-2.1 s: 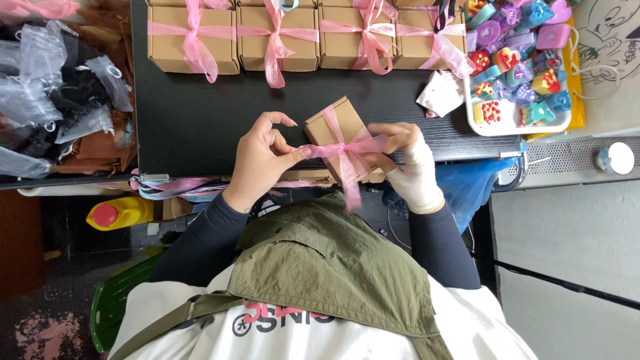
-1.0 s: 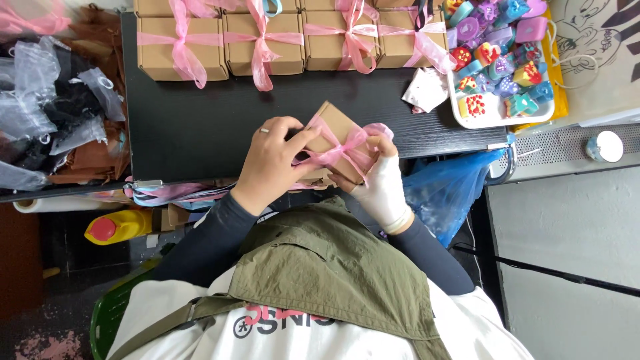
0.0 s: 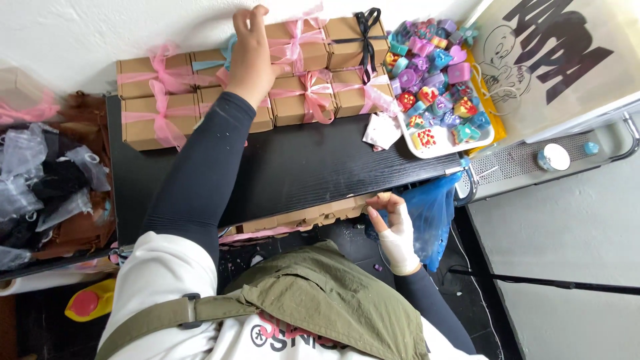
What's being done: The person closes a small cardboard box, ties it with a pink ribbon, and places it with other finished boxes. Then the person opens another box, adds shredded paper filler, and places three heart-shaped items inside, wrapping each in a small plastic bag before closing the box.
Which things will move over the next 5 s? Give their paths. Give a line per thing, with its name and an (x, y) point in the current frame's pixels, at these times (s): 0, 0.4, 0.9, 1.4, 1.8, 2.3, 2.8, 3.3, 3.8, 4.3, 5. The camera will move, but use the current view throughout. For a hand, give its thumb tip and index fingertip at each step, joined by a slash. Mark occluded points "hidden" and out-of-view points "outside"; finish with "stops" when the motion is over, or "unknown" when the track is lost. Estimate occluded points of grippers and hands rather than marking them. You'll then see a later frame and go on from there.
open cardboard box with hinged lid: hidden hidden hidden hidden (310, 208) (327, 220) (322, 202) (304, 142) (306, 147) stops
left hand: (280, 65)/(265, 14) (298, 80)/(266, 16) (279, 187)/(276, 176) (276, 185)/(275, 180) (276, 184)/(275, 180) (321, 262)/(310, 253) (294, 206)/(312, 189) (278, 151)/(281, 131) (370, 257)/(375, 245) (372, 239)/(373, 226) (384, 235)/(378, 196)
right hand: (369, 212)/(378, 198) (368, 203)/(370, 196) (348, 195)/(353, 188) (334, 202)/(342, 192) (324, 203)/(330, 193) (360, 213)/(347, 211) (398, 225)/(393, 231) (431, 204)/(444, 200) (400, 198)/(390, 199) (374, 237)/(384, 211) (413, 208)/(405, 197)

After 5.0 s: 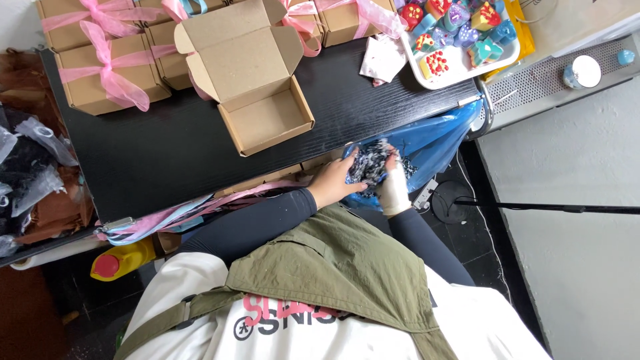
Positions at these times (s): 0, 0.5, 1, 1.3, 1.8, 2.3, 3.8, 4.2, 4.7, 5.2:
blue plastic bag of shredded paper: (415, 155) (403, 159) (402, 158) (411, 152) (398, 160) (399, 160) (346, 175) stops
clump of dark shredded paper filler: (370, 164) (403, 161) (438, 152) (374, 166) (441, 149) (442, 154) (311, 170) (296, 158) (306, 150) (285, 139)
left hand: (367, 185)/(356, 147) (351, 181)/(344, 174) (351, 188)/(348, 169) (361, 190)/(358, 162) (356, 185)/(352, 179) (351, 184)/(347, 181) (300, 136)/(330, 122) (276, 135)/(314, 118) (304, 153)/(321, 125) (274, 153)/(298, 106)
right hand: (393, 152)/(384, 142) (408, 151)/(400, 147) (444, 148)/(447, 139) (376, 164)/(375, 155) (419, 144)/(430, 138) (427, 149)/(435, 142) (305, 190)/(301, 182) (292, 183)/(287, 127) (290, 129)/(275, 110) (294, 226)/(273, 159)

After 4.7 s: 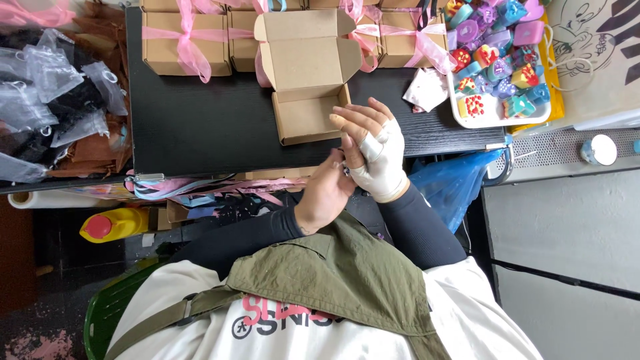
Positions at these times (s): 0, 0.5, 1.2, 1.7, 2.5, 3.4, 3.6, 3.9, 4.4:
open cardboard box with hinged lid: (311, 94) (311, 94) (311, 116) (317, 119) (320, 119) (317, 121) (315, 116) (313, 116) (320, 116)
clump of dark shredded paper filler: (346, 160) (333, 145) (310, 118) (321, 134) (337, 140) (332, 143) (329, 139) (316, 134) (319, 136)
left hand: (341, 162)/(359, 140) (325, 155)/(354, 118) (317, 123)/(301, 81) (321, 164)/(298, 148) (335, 171)/(330, 149) (333, 188)/(321, 163) (324, 179)/(305, 161) (311, 172)/(301, 143) (308, 171)/(302, 147)
right hand: (343, 136)/(335, 117) (325, 227)/(326, 160) (342, 164)/(336, 152) (346, 183)/(355, 141) (351, 191)/(343, 139) (346, 210)/(333, 154) (344, 191)/(346, 139) (329, 190)/(327, 149) (325, 174)/(335, 131)

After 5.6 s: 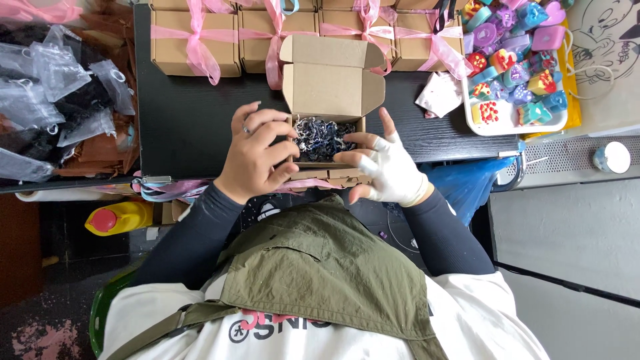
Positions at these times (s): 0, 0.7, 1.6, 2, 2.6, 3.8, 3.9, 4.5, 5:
open cardboard box with hinged lid: (327, 118) (321, 96) stops
clump of dark shredded paper filler: (323, 137) (324, 116) stops
small white wiping cloth: (439, 95) (421, 110) (426, 137) (429, 154) (383, 186) (355, 186) (358, 196) (358, 191) (362, 196)
red heart-shaped piece: hidden hidden (517, 62) (397, 136) (351, 164) (328, 158) (325, 156) (354, 198) (340, 191)
left hand: (302, 167)/(292, 157) (319, 154)/(314, 144) (317, 160)/(313, 134) (337, 166)/(343, 137) (341, 170)/(353, 144) (338, 175)/(330, 134) (333, 175)/(323, 129) (353, 214)/(367, 184) (345, 209)/(347, 178)
right hand: (345, 202)/(340, 156) (412, 118)/(417, 106) (503, 56)/(534, 51) (389, 143)/(432, 134) (354, 193)/(384, 162) (351, 197)/(378, 171) (356, 195)/(377, 158) (368, 206)/(340, 161) (358, 184)/(337, 159)

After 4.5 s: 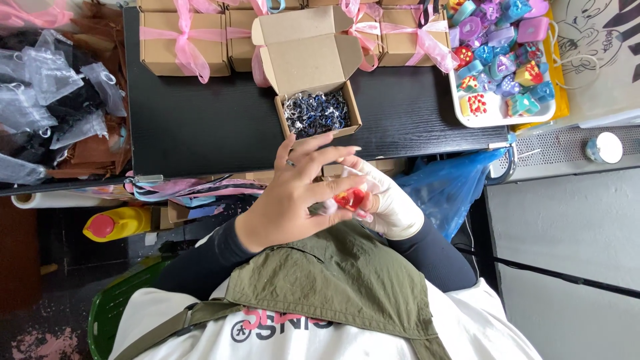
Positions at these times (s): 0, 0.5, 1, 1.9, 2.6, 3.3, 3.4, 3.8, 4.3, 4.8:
small white wiping cloth: (352, 190) (356, 195) (396, 166) (472, 110) (387, 157) (373, 173) (368, 176) (358, 191) (362, 186) (379, 192)
red heart-shaped piece: (350, 197) (336, 191) (256, 134) (261, 138) stops
lavender heart-shaped piece: hidden hidden hidden (460, 91) (348, 173) (344, 177) (341, 177) (320, 166) (363, 198) (351, 197)
left hand: (349, 213)/(362, 183) (341, 209)/(342, 177) (260, 147)/(256, 125) (276, 137)/(266, 115) (341, 182)/(349, 153) (337, 188)/(342, 152) (337, 186)/(343, 157) (320, 180)/(311, 160) (361, 220)/(373, 191) (355, 220)/(356, 185)
right hand: (364, 205)/(335, 160) (353, 183)/(333, 159) (535, 51)/(568, 25) (466, 99)/(473, 71) (402, 139)/(381, 126) (355, 181)/(382, 148) (356, 182)/(392, 157) (345, 196)/(368, 155) (376, 202)/(354, 147) (382, 199)/(361, 149)

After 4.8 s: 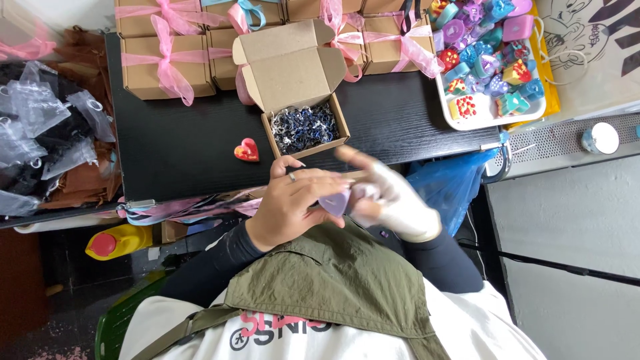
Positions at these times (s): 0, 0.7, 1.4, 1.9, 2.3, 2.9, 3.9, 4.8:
small white wiping cloth: (364, 194) (375, 192) (386, 190) (371, 146) (331, 185) (327, 182) (297, 195) (404, 109)
lavender heart-shaped piece: (335, 201) (209, 158) (213, 153) stops
red and yellow molded piece: (516, 72) (523, 68) (351, 188) (330, 199) (319, 199) (309, 177) (284, 171) (273, 165)
left hand: (342, 223)/(340, 188) (229, 169)/(207, 151) (316, 194)/(326, 168) (319, 211)/(338, 175) (299, 194)/(300, 145) (301, 193)/(299, 152) (287, 182)/(278, 160) (274, 173)/(262, 158)
right hand: (365, 201)/(346, 152) (504, 76)/(548, 46) (366, 185)/(355, 168) (366, 171)/(381, 113) (336, 197)/(319, 155) (312, 211)/(331, 156) (309, 205)/(294, 192) (377, 140)/(408, 109)

